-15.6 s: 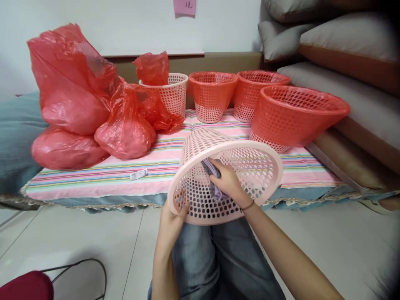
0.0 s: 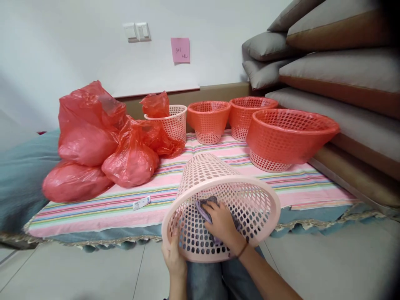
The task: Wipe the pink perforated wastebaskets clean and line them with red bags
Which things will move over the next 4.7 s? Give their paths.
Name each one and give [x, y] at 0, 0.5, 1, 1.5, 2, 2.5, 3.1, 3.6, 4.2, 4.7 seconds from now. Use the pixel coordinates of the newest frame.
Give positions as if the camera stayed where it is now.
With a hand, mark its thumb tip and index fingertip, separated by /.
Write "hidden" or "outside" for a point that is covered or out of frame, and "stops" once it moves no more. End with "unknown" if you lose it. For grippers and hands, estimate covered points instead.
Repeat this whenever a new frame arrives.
pink perforated wastebasket: [217, 208] [221, 205] [216, 165] [212, 153] [216, 155] [216, 159] [206, 162] stops
purple and gray cloth: [212, 214] [220, 255] [221, 187] [203, 158] [204, 165] [206, 177] [206, 185] stops
left hand: [175, 225]/[173, 216] [177, 222]/[178, 213] [182, 168]/[180, 165] [185, 158]/[185, 158] [189, 162]/[190, 162] [189, 165]/[190, 164] [192, 178]/[190, 175] [192, 181]/[191, 178] stops
right hand: [208, 219]/[202, 204] [230, 273]/[209, 246] [221, 187]/[213, 173] [202, 155]/[198, 150] [202, 163]/[201, 156] [204, 178]/[201, 169] [202, 188]/[200, 177] stops

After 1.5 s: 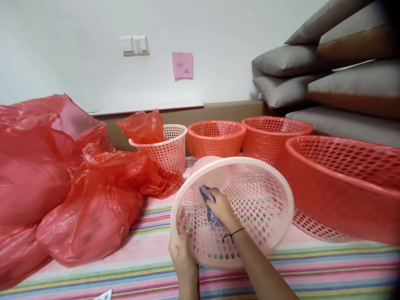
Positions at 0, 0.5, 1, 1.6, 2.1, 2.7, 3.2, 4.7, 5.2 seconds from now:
pink perforated wastebasket: [228, 208] [234, 212] [234, 218] [218, 223] [217, 220] [216, 220] [215, 218] [232, 277] [228, 280]
purple and gray cloth: [211, 204] [212, 214] [217, 245] [217, 266] [218, 262] [218, 259] [217, 259] outside [218, 256]
left hand: [181, 222]/[183, 211] [188, 225]/[190, 218] [189, 232]/[190, 221] [193, 263]/[190, 243] [192, 264]/[191, 249] [194, 265]/[192, 263] [194, 263]/[192, 255] [211, 199]/[216, 190] unknown
right hand: [210, 200]/[204, 190] [209, 211]/[207, 198] [214, 250]/[209, 226] [211, 277]/[207, 246] [210, 277]/[208, 246] [209, 274]/[208, 243] [209, 275]/[208, 244] outside [201, 241]/[202, 226]

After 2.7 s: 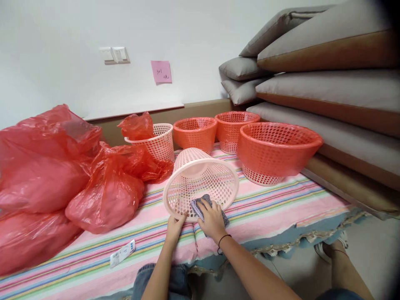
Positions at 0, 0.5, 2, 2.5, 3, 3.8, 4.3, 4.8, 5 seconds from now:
pink perforated wastebasket: [200, 185] [199, 185] [210, 207] [208, 208] [206, 210] [223, 238] [223, 231] [216, 234] [222, 228]
purple and gray cloth: [204, 209] [204, 209] [219, 234] [204, 209] [211, 249] [231, 255] [207, 294] [230, 242] [211, 287]
left hand: [188, 212]/[188, 215] [188, 211]/[187, 211] [194, 166]/[197, 164] unknown
right hand: [199, 218]/[197, 203] [199, 218]/[197, 203] [216, 241]/[209, 229] [192, 202]/[192, 194] [211, 259]/[199, 239] [230, 262]/[221, 238] [208, 287]/[193, 259] [223, 256]/[215, 240] [208, 276]/[196, 251]

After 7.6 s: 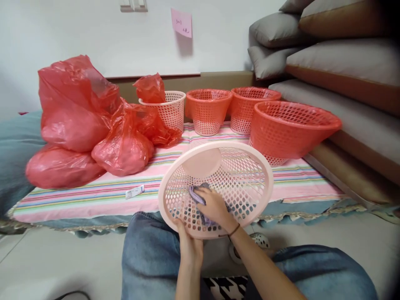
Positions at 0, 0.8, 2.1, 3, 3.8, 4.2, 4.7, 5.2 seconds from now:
pink perforated wastebasket: [216, 188] [217, 187] [208, 187] [212, 174] [214, 176] [199, 186] [210, 193] [212, 200]
purple and gray cloth: [201, 202] [207, 238] [201, 243] [198, 213] [211, 224] [197, 178] [202, 183] [201, 189]
left hand: [176, 216]/[184, 206] [178, 219]/[192, 207] [177, 224]/[192, 212] [181, 204]/[195, 197] [184, 209]/[196, 197] [204, 218]/[219, 210] [198, 252]/[205, 265] [172, 197]/[166, 181]
right hand: [199, 204]/[192, 191] [210, 244]/[193, 222] [213, 261]/[186, 238] [209, 225]/[190, 208] [215, 221]/[194, 213] [196, 179]/[190, 173] [196, 186]/[192, 181] [197, 190]/[192, 185]

